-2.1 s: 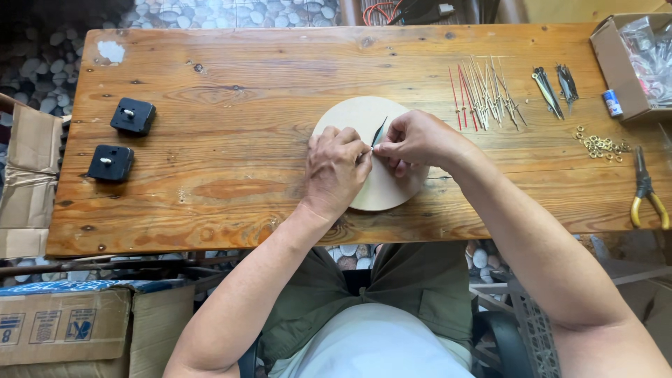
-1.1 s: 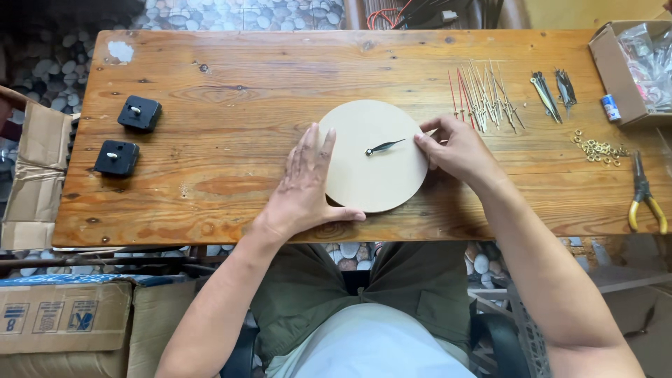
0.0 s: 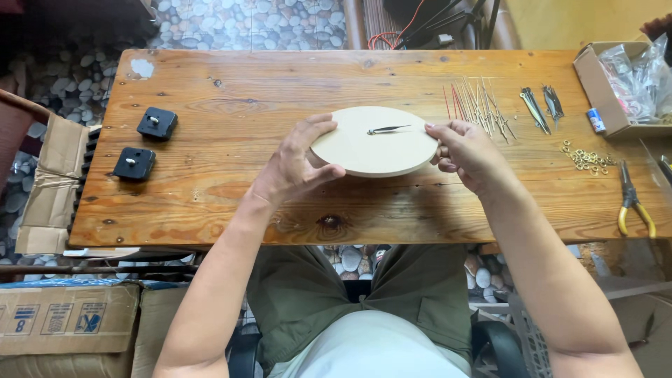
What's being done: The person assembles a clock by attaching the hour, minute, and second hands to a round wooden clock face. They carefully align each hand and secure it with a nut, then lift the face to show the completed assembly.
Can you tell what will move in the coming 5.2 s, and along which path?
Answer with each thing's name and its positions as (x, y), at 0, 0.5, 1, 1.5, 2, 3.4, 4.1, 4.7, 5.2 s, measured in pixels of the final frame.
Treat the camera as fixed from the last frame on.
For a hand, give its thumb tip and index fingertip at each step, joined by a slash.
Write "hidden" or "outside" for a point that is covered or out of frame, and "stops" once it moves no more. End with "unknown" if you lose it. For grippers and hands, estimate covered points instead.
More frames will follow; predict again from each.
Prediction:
round wooden clock face: (373, 141) (369, 155) (366, 155) (366, 155) (366, 155) (366, 155) (366, 155) (366, 155) (372, 135)
black hour hand: (388, 129) (382, 148) (382, 150) (379, 152) (378, 151) (384, 151) (378, 151) (383, 151) (386, 125)
left hand: (345, 180)/(335, 126) (352, 195)/(344, 146) (368, 152)/(368, 150) (367, 152)/(368, 152) (367, 152)/(373, 151) (372, 160)/(373, 154) (368, 160)/(369, 157) (331, 142)/(310, 131) (312, 121)/(309, 119)
right hand: (429, 128)/(429, 135) (418, 149)/(419, 144) (394, 149)/(394, 144) (388, 155)/(388, 150) (388, 156)/(387, 151) (397, 162)/(392, 147) (394, 166)/(385, 157) (431, 145)/(433, 128) (434, 125)/(428, 120)

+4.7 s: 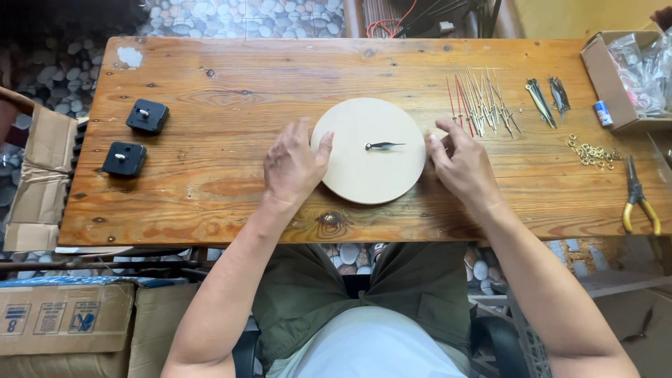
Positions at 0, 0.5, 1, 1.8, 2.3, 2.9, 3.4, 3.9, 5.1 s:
round wooden clock face: (369, 150) (374, 130) (372, 131) (367, 146) stops
black hour hand: (384, 145) (389, 118) (386, 120) (382, 138) (376, 141) (382, 139) stops
left hand: (331, 137)/(309, 124) (311, 114)/(308, 112) (317, 117)/(313, 115) (342, 139)/(341, 136) (363, 146)/(363, 143) (364, 143)/(363, 143) (366, 145)/(363, 145) (365, 145)/(363, 147) (378, 141)/(378, 141)
right hand: (434, 139)/(436, 121) (439, 119)/(432, 113) (433, 116)/(427, 110) (422, 130)/(422, 120) (382, 146)/(376, 143) (386, 150)/(378, 145) (384, 151)/(377, 148) (384, 151)/(376, 147) (417, 144)/(430, 125)

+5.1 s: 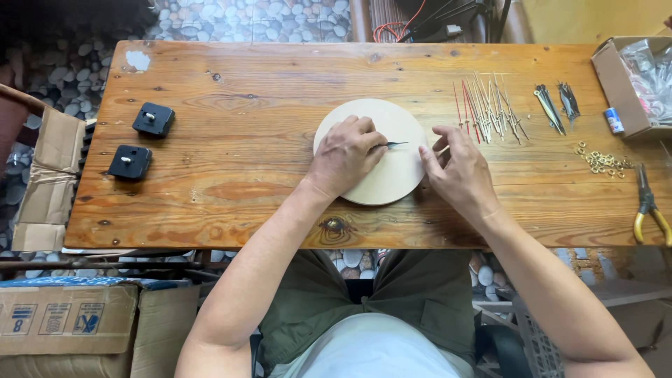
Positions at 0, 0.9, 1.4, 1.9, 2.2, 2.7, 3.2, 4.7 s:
round wooden clock face: (371, 151) (371, 150) (370, 150) (382, 139) (382, 136) (380, 135) (390, 124) (371, 146)
black hour hand: (390, 144) (388, 144) (387, 144) (392, 129) (396, 124) (393, 125) (405, 116) (386, 140)
left hand: (382, 146)/(382, 146) (375, 147)/(374, 146) (376, 146)/(373, 146) (370, 133)/(378, 133) (369, 118)/(386, 123) (371, 112)/(398, 123) (302, 127)/(336, 107) (339, 152)/(358, 142)
right hand: (422, 149)/(436, 130) (419, 152)/(427, 135) (425, 149)/(426, 140) (433, 130)/(429, 131) (436, 125)/(433, 127) (436, 123)/(432, 126) (446, 121)/(443, 123) (410, 145)/(404, 139)

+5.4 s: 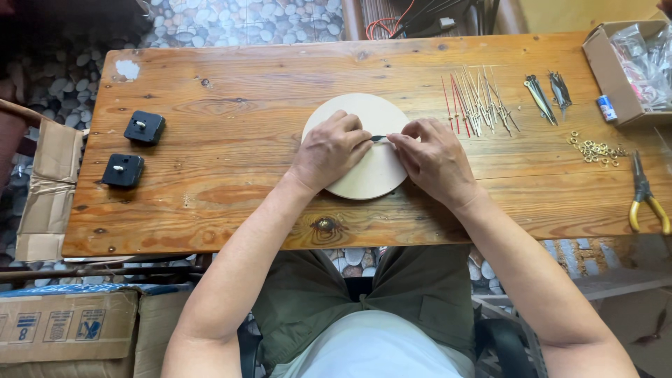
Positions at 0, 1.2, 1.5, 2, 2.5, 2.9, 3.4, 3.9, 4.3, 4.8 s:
round wooden clock face: (357, 145) (357, 145) (357, 145) (357, 145) (357, 145) (357, 145) (357, 145) (357, 145) (365, 134) (361, 124)
black hour hand: (377, 138) (377, 137) (378, 137) (379, 137) (379, 137) (379, 137) (377, 137) (375, 138) (380, 120) (378, 111)
left hand: (370, 142)/(368, 140) (373, 142)/(372, 138) (377, 140)/(373, 138) (375, 139)/(372, 138) (375, 139)/(371, 139) (375, 139)/(371, 139) (374, 141)/(372, 137) (310, 131)/(297, 123) (309, 121)/(307, 122) (304, 110)/(301, 115)
right hand: (399, 144)/(394, 143) (401, 146)/(390, 140) (401, 146)/(389, 139) (400, 146)/(387, 139) (398, 147)/(385, 139) (398, 146)/(386, 139) (401, 147)/(388, 139) (418, 133)/(422, 116) (426, 117)/(422, 111) (424, 107)/(423, 106)

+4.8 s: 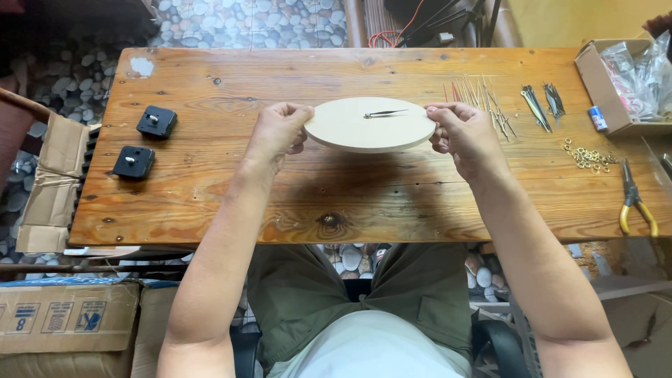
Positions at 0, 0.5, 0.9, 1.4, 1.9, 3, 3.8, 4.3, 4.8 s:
round wooden clock face: (370, 124) (368, 143) stops
black hour hand: (385, 112) (383, 136) stops
left hand: (315, 110)/(311, 115) (321, 135)/(315, 129) (341, 139)/(338, 133) (370, 145)/(366, 142) (390, 143)/(383, 135) (391, 138)/(386, 139) (392, 137)/(385, 139) (387, 140)/(387, 130) (323, 133)/(315, 133)
right hand: (429, 110)/(428, 109) (418, 135)/(418, 122) (420, 138)/(421, 129) (408, 140)/(407, 131) (404, 139)/(405, 134) (407, 141)/(405, 138) (406, 140)/(404, 138) (414, 134)/(414, 124) (423, 135)/(419, 123)

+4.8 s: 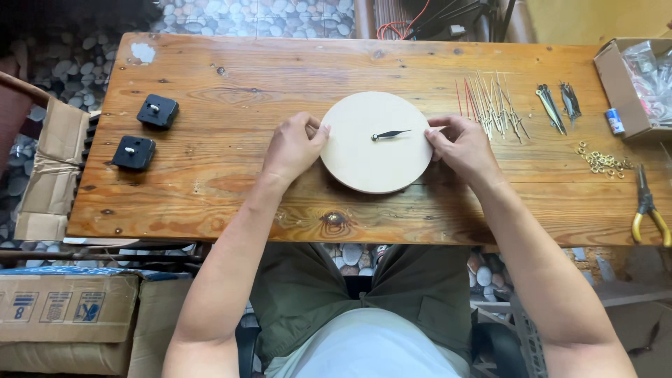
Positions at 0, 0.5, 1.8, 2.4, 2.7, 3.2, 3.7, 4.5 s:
round wooden clock face: (376, 142) (379, 114) (378, 138) stops
black hour hand: (391, 133) (395, 104) (393, 131) (389, 133) (388, 134) (388, 135) (393, 133) (393, 133)
left hand: (327, 129)/(319, 128) (323, 90)/(314, 98) (333, 124)/(321, 122) (340, 127)/(322, 126) (340, 127)/(323, 126) (345, 124)/(339, 119) (381, 141)/(379, 142) (343, 117)/(340, 103)
right hand: (431, 133)/(428, 121) (441, 108)/(439, 110) (432, 134)/(432, 123) (402, 132)/(439, 123) (401, 134)/(438, 123) (401, 135)/(436, 124) (402, 134)/(437, 124) (557, 101)/(554, 100)

